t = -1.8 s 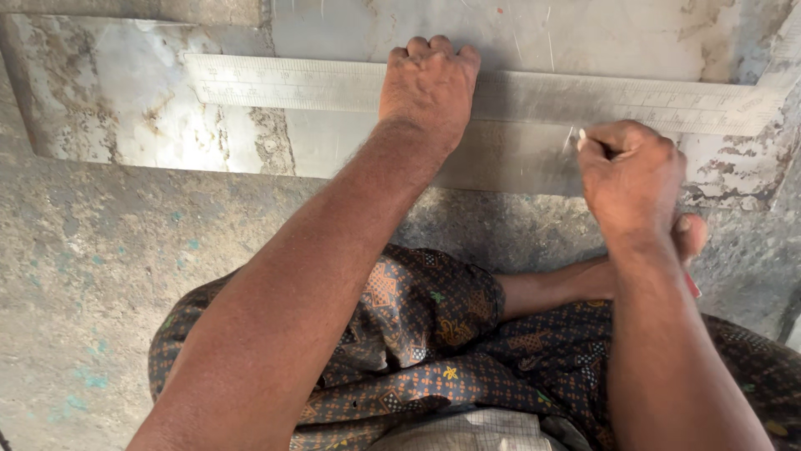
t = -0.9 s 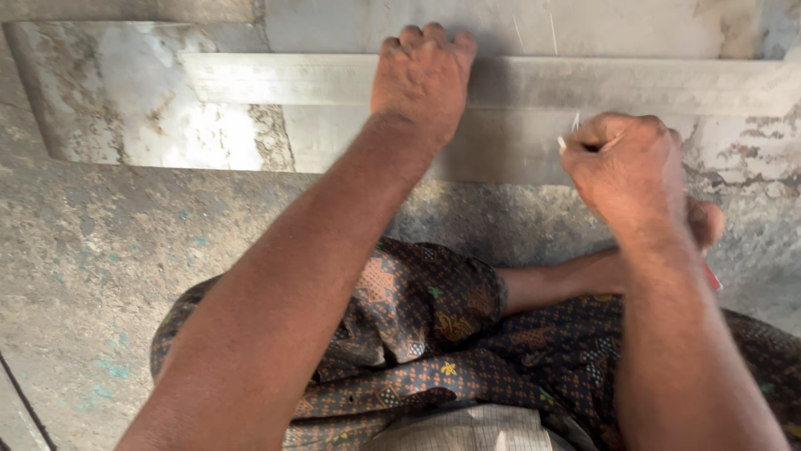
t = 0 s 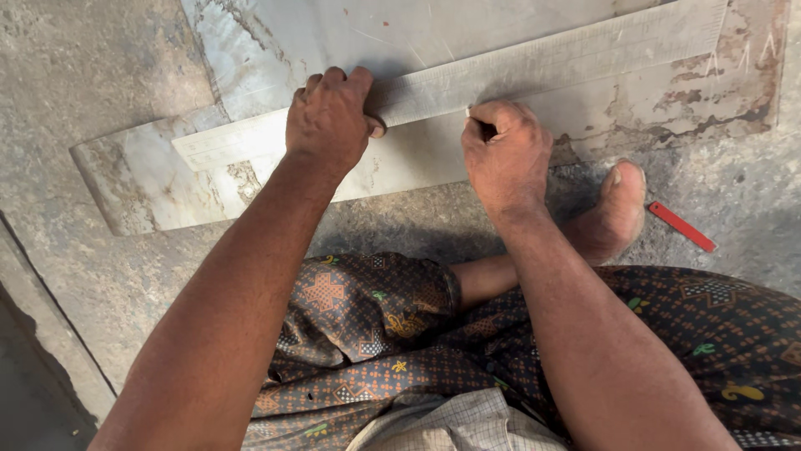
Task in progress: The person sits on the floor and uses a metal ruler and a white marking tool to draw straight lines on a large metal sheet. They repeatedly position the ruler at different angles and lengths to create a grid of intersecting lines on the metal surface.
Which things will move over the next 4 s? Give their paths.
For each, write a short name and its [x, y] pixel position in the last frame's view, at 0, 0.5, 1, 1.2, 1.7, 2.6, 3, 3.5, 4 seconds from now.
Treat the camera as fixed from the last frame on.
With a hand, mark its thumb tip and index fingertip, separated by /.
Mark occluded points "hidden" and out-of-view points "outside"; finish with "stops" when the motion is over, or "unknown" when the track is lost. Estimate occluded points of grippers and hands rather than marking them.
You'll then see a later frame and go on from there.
L-shaped steel square ruler: [428, 93] [431, 90] [429, 92] [430, 93] [444, 92] [436, 91] stops
thin white-ended marking tool: [471, 114] [481, 108] [473, 113] [470, 114] [476, 119] [468, 118] [466, 141] [465, 117] [460, 116]
left hand: [381, 132]/[356, 97] [380, 127]/[354, 92] [381, 127]/[355, 94] [380, 128]/[356, 90] [368, 115]/[361, 77] [363, 116]/[359, 78] [360, 121]/[356, 73] [384, 128]/[360, 83] [380, 125]/[355, 87]
right hand: [471, 125]/[472, 119] [483, 119]/[482, 110] [477, 123]/[478, 119] [477, 121]/[475, 118] [481, 126]/[479, 127] [487, 126]/[476, 123] [477, 141]/[477, 136] [473, 123]/[470, 116] [469, 124]/[464, 119]

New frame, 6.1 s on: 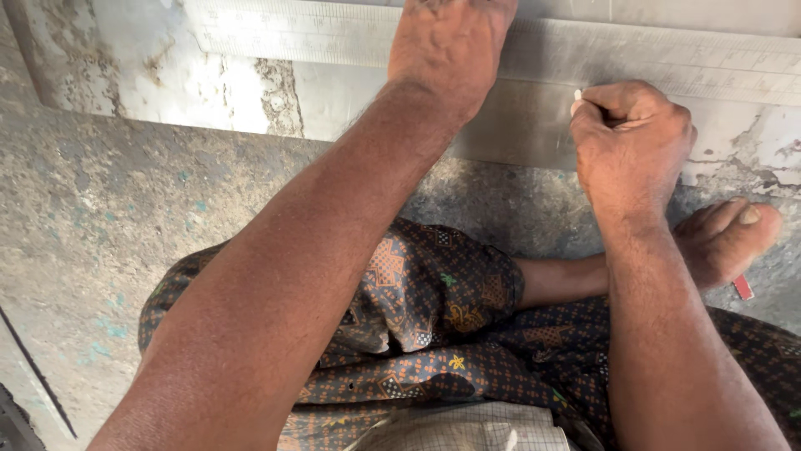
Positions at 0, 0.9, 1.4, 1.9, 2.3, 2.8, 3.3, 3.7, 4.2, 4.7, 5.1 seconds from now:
L-shaped steel square ruler: hidden [562, 50] [568, 47] [563, 42] [572, 38] [559, 38] [561, 34] [571, 51] [547, 64] [530, 40] [315, 74]
thin white-ended marking tool: [577, 100] [582, 87] [574, 86] [566, 81] [583, 102] [564, 80] [632, 97] hidden hidden hidden [623, 45]
right hand: [592, 107]/[585, 100] [586, 94]/[589, 91] [581, 99]/[580, 99] [578, 94]/[574, 104] [591, 112]/[594, 102] [582, 91]/[573, 89] [657, 113]/[646, 103] outside outside outside [609, 64]/[616, 29]

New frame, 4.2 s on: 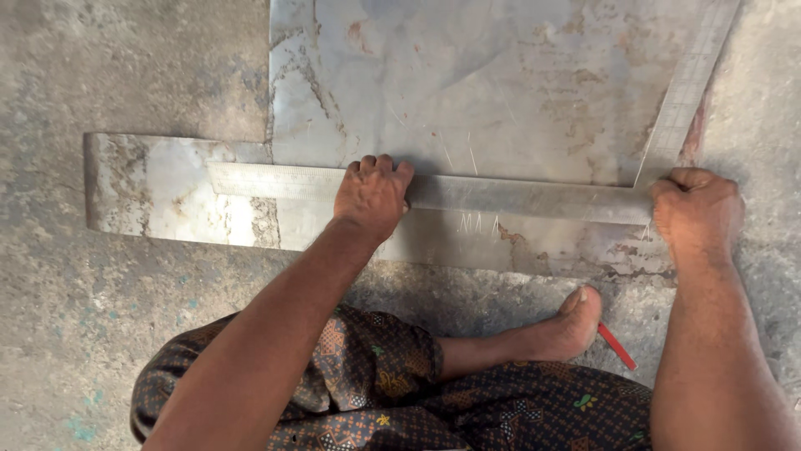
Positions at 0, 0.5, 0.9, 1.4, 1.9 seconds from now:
L-shaped steel square ruler: [456, 193] [440, 180] [287, 195] [277, 204] [279, 202]
thin white-ended marking tool: hidden hidden [499, 187] [475, 195] [481, 195]
left hand: [402, 208]/[395, 177] [375, 200]/[368, 148] [267, 219]/[256, 177] [259, 224]/[243, 188] [264, 224]/[250, 180]
right hand: [659, 187]/[668, 179] [627, 172]/[634, 160] [490, 198]/[495, 175] [471, 193]/[478, 174] [478, 191]/[484, 173]

